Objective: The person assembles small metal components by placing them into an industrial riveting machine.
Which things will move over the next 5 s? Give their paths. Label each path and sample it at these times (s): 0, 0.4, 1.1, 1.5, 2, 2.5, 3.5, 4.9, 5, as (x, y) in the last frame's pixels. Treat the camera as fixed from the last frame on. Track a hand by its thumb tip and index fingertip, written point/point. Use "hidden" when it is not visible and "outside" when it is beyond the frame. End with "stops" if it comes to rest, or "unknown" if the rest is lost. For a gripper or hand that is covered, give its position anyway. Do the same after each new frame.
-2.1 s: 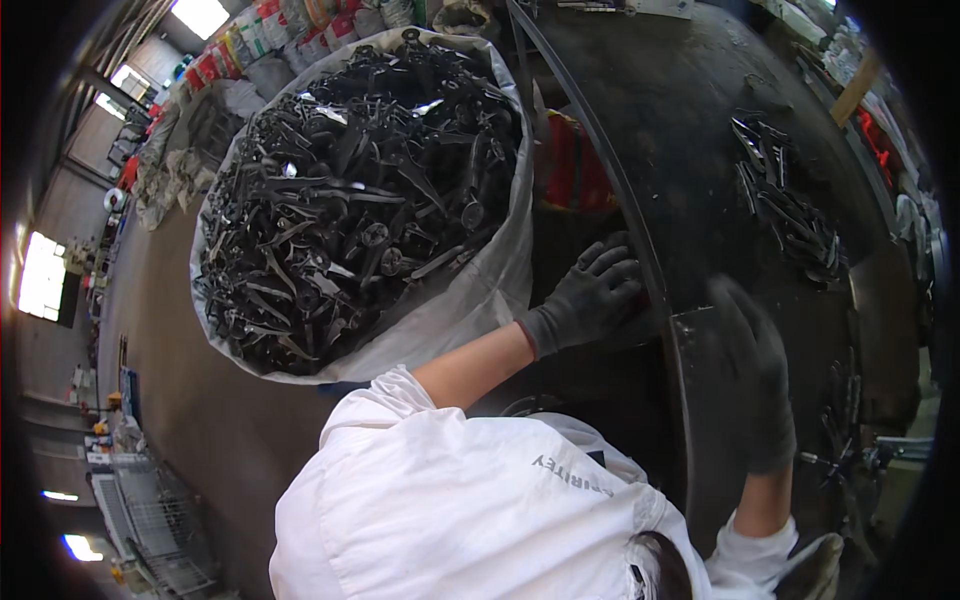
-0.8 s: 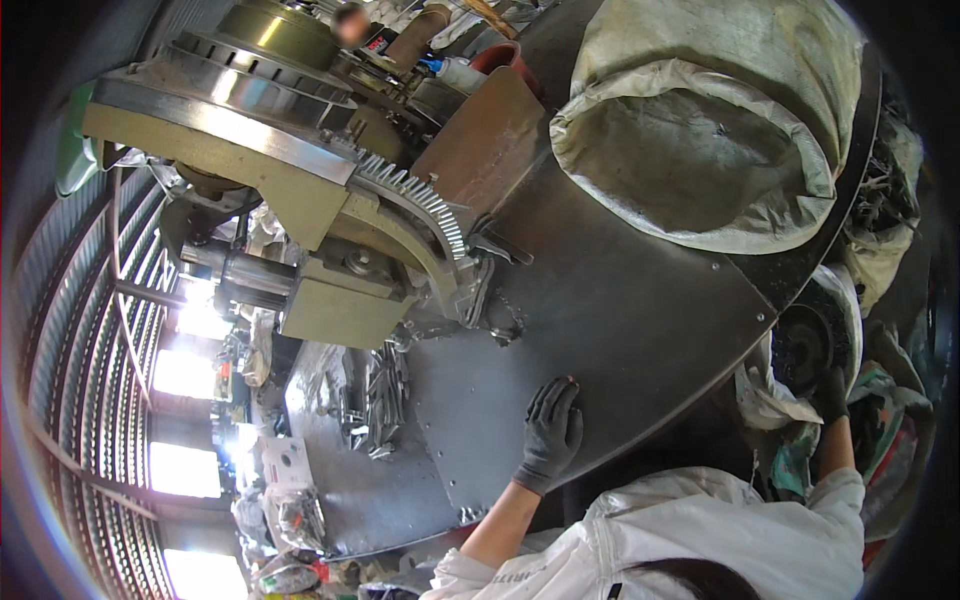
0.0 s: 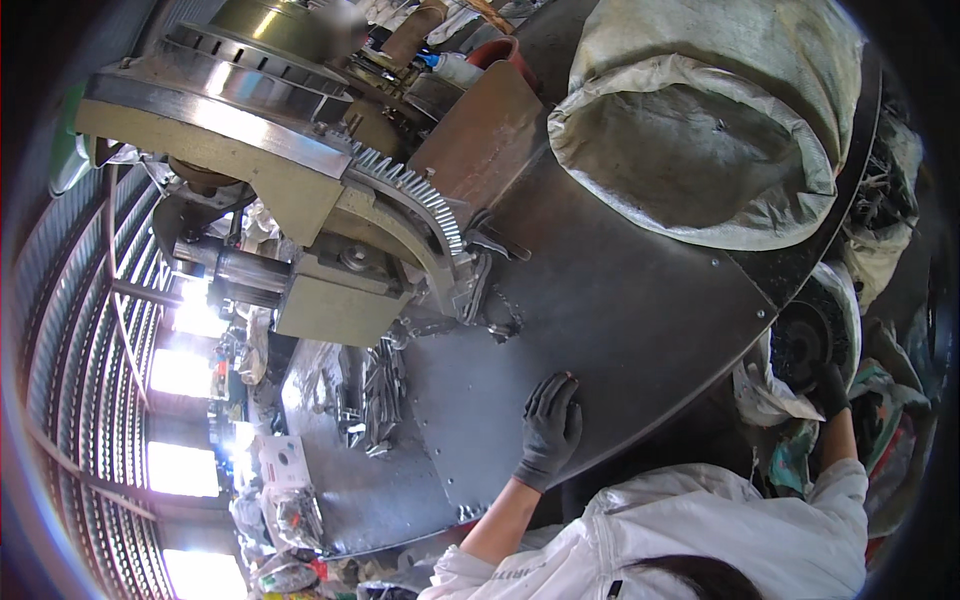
beige woven sack: (702, 120) (702, 120) (702, 120) (702, 120) (735, 79) (714, 81) (703, 77) (709, 92) (704, 93)
bunch of metal plier frames: hidden hidden hidden hidden (733, 13) (722, 45) (686, 131) (687, 179) (683, 179)
right hand: (818, 362)/(813, 363) (816, 363)/(809, 365) (825, 359)/(824, 352) (762, 172)/(760, 131) outside (718, 26)/(713, 8) (678, 120)/(654, 105) (646, 48)/(658, 31) (653, 57)/(657, 40)

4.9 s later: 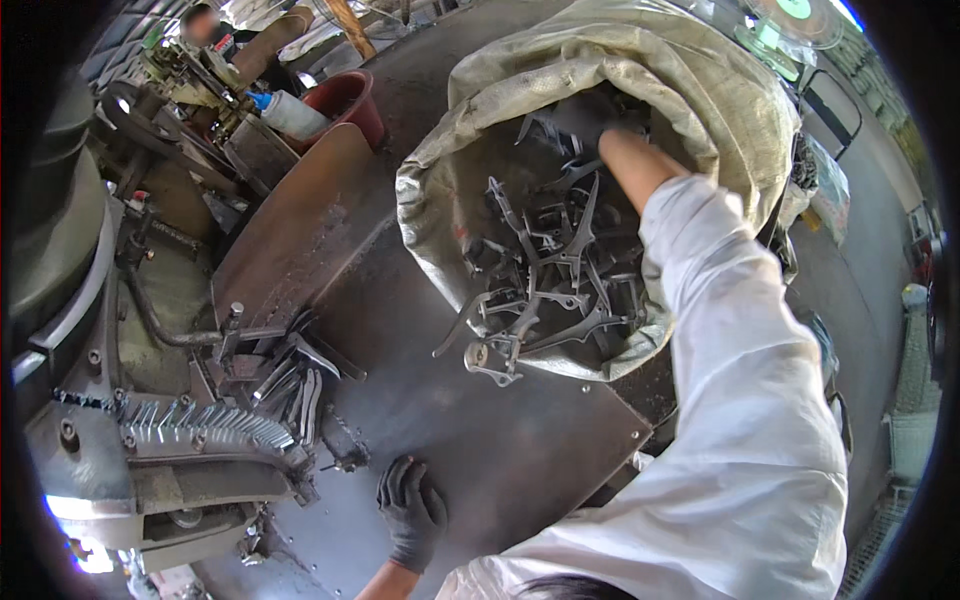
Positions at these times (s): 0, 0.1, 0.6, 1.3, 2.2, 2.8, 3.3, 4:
beige woven sack: (600, 165) (593, 165) (583, 159) (607, 209) (607, 209) (607, 209) (566, 225) (627, 213)
bunch of metal plier frames: (552, 262) (546, 262) (544, 259) (542, 310) (439, 304) (459, 371) (491, 349) (559, 303)
left hand: (430, 492)/(422, 471) (429, 492)/(421, 471) (427, 493)/(421, 472) (431, 489)/(422, 466) (434, 489)/(412, 463) (434, 488)/(400, 464) (433, 490)/(403, 466) (521, 459)/(468, 415)
right hand: (539, 104)/(558, 83) (543, 117)/(553, 93) (540, 124)/(546, 109) (564, 241)/(561, 217) (441, 299)/(417, 229) (430, 439)/(395, 386) (516, 137)/(485, 129) (671, 216)/(670, 200)

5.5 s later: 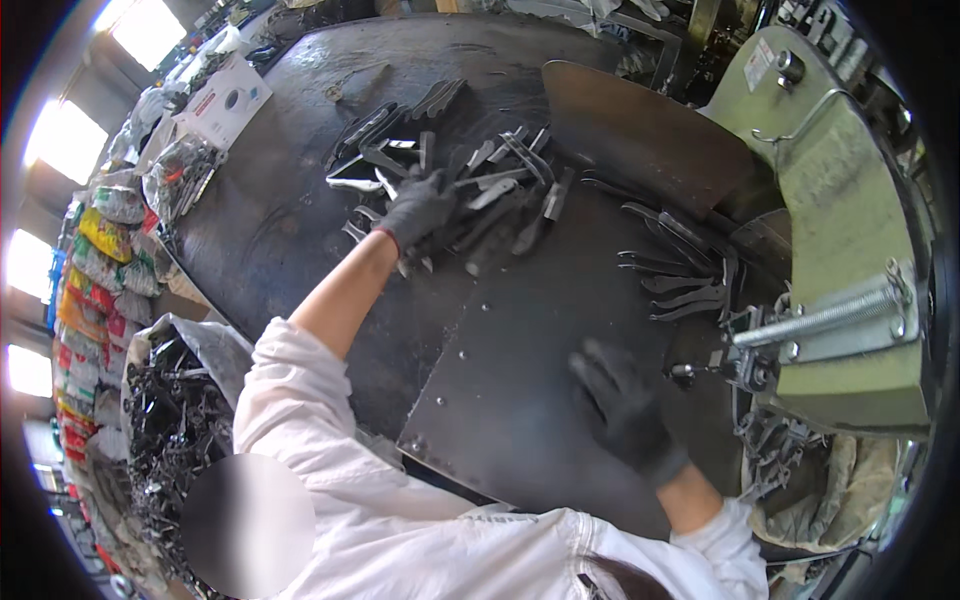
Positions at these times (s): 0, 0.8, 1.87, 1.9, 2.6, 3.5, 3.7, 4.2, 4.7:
bunch of metal plier handles: (458, 187) (504, 208) (476, 244) (485, 247) (552, 276) (539, 291) stops
metal plier handle: hidden hidden hidden hidden hidden (555, 281) (595, 326) (681, 369) (651, 379)
metal plier frame: hidden hidden hidden hidden hidden (775, 460) (779, 462) (762, 446) (734, 423)
metal plier handle: hidden hidden hidden hidden hidden (575, 337) (613, 368) stops
left hand: (460, 187)/(454, 170) (556, 122)/(538, 101) (472, 168)/(476, 148) (471, 167)/(473, 145) (527, 333)/(534, 312) (571, 336)/(569, 310) (619, 373)/(617, 352) (697, 383)/(692, 393) (620, 344)/(624, 327)
right hand: (592, 395)/(591, 358) (568, 300)/(578, 264) (574, 288)/(580, 260) (575, 288)/(580, 261) (752, 505)/(786, 493) (743, 468)/(762, 452) (741, 456)/(750, 439) (730, 396)/(724, 382) (700, 386)/(699, 371)

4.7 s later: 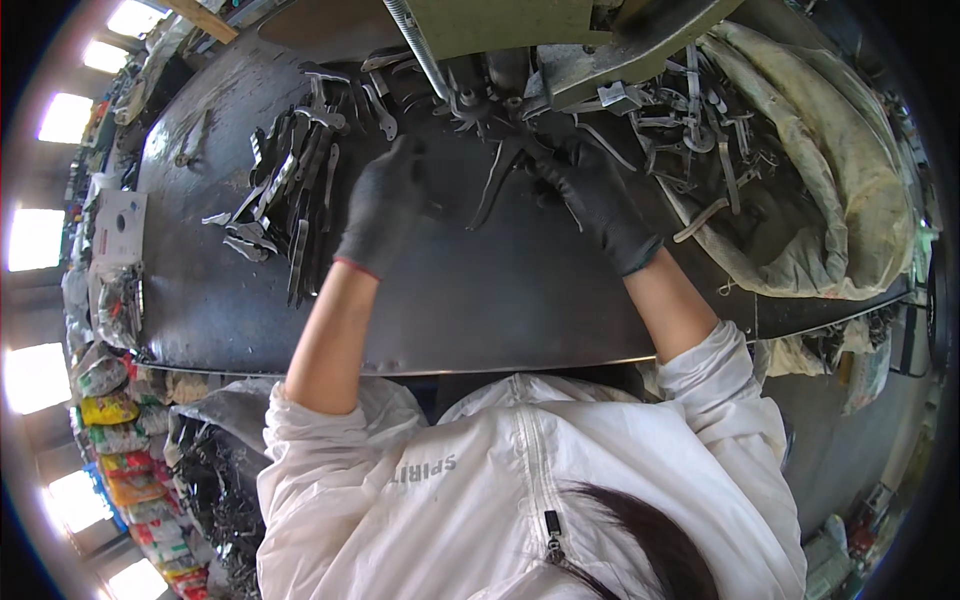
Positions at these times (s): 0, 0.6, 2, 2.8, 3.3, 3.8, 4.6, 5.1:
metal plier handle: (492, 183) (526, 196) (405, 294) stops
metal plier frame: (543, 150) (543, 155) (349, 265) stops
metal plier handle: (397, 189) (402, 184) (508, 148) (488, 184) (506, 197) (414, 293) stops
metal plier frame: hidden hidden (577, 120) (541, 144) (550, 156) (455, 243) stops
metal plier handle: hidden hidden hidden (347, 160) (406, 146) (516, 173) (494, 157) (496, 155)
metal plier frame: hidden hidden hidden hidden hidden (676, 130) (548, 153) (541, 149)
left hand: (428, 171)/(428, 156) (400, 200)/(396, 180) (501, 152)/(515, 166) (355, 168)/(343, 159) (415, 174)/(409, 163) (504, 203)/(501, 190) (504, 152)/(508, 156) (517, 154)/(520, 158)
right hand: (535, 156)/(532, 145) (545, 169)/(536, 162) (569, 131)/(560, 125) (538, 148)/(533, 146) (539, 171)/(537, 167) (663, 157)/(669, 130) (549, 153)/(538, 140) (537, 146)/(536, 134)

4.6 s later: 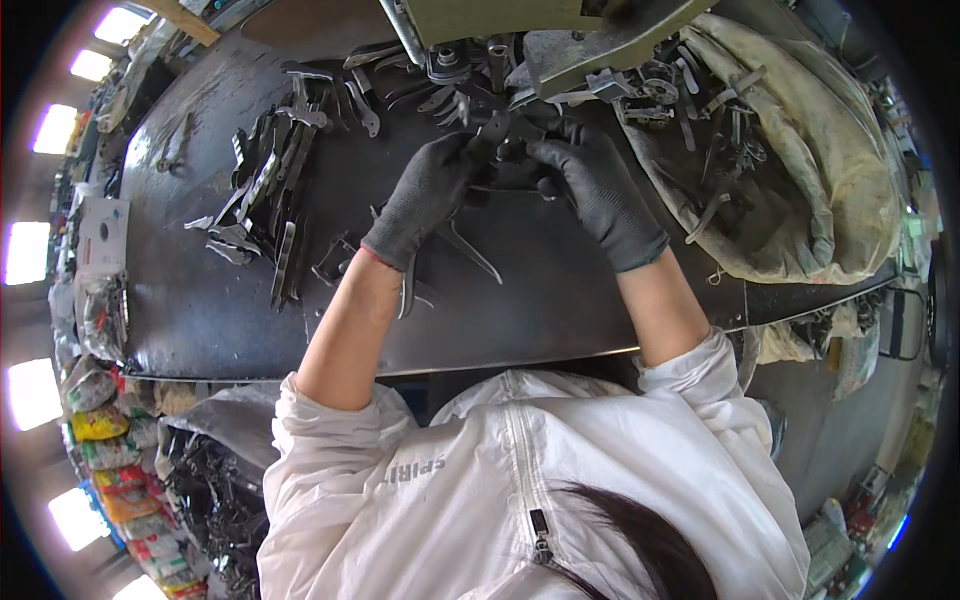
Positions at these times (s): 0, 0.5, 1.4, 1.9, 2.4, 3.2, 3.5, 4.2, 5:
metal plier handle: (483, 142) (485, 140) (446, 193) (469, 198) (429, 266) stops
metal plier frame: (537, 138) (528, 137) (484, 167) (508, 162) (378, 195) stops
metal plier handle: hidden hidden (290, 236) (291, 226) (482, 166) (467, 161) (477, 142) (485, 136) (487, 136)
metal plier frame: hidden hidden hidden hidden (595, 180) (625, 133) (580, 115) (532, 120) (523, 120)
left hand: (489, 144)/(492, 149) (502, 146)/(504, 150) (285, 253)/(275, 249) (275, 218)/(290, 214) (465, 199)/(478, 192) (468, 161)/(479, 172) (471, 149)/(484, 150) (484, 133)/(503, 141) (486, 144)/(498, 150)
right hand: (534, 144)/(523, 131) (522, 138)/(521, 127) (524, 154)/(519, 145) (525, 171)/(516, 158) (565, 216)/(564, 210) (615, 150)/(644, 129) (575, 130)/(578, 100) (519, 128)/(516, 123) (517, 129)/(517, 126)

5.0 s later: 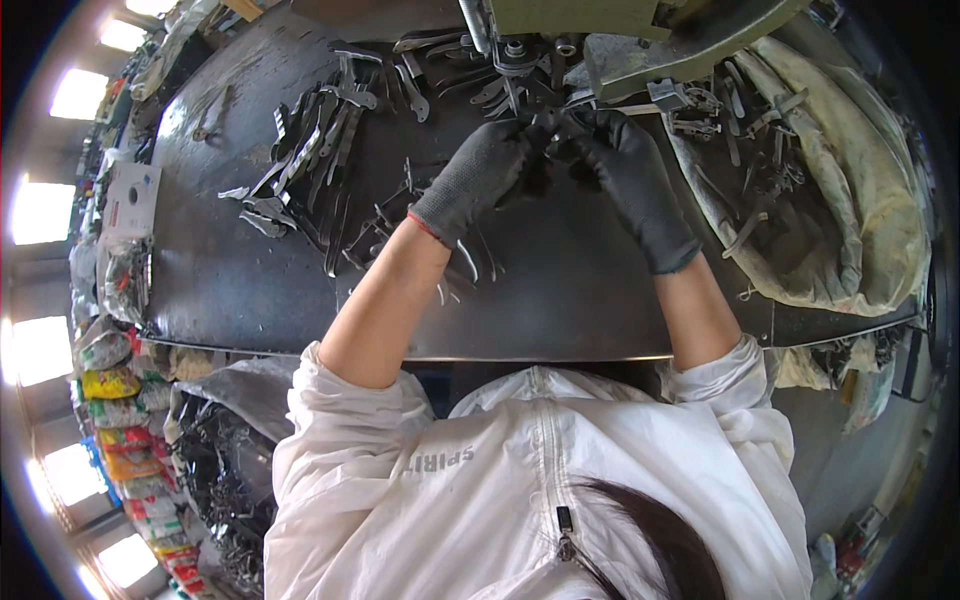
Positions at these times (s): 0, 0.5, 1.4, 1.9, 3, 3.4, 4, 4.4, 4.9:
metal plier handle: (537, 132) (526, 171) (539, 189) hidden (445, 245) (445, 245) (445, 245) hidden hidden
metal plier frame: (578, 120) (576, 138) (574, 151) (470, 206) stops
metal plier handle: hidden hidden (292, 257) (547, 148) (526, 167) (557, 183) hidden hidden hidden
metal plier frame: hidden hidden (634, 112) (609, 98) (572, 136) (582, 144) (481, 165) (418, 185) (418, 185)
metal plier handle: hidden hidden hidden hidden (331, 156) (344, 150) (543, 153) (511, 152) (544, 135)
metal plier frame: hidden hidden hidden hidden hidden hidden (650, 100) (742, 115) (596, 131)
left hand: (541, 140)/(551, 147) (378, 150)/(361, 135) (318, 228)/(316, 208) (539, 180)/(531, 175) (343, 182)/(338, 173) (352, 172)/(344, 136) (542, 163)/(549, 166) (516, 153)/(519, 155) (548, 140)/(555, 144)
right hand: (573, 128)/(572, 125) (579, 150)/(573, 134) (580, 169)/(574, 154) (616, 126)/(612, 92) (576, 147)/(576, 141) (581, 158)/(575, 147) (633, 122)/(646, 124) (738, 142)/(738, 123) (595, 144)/(587, 132)

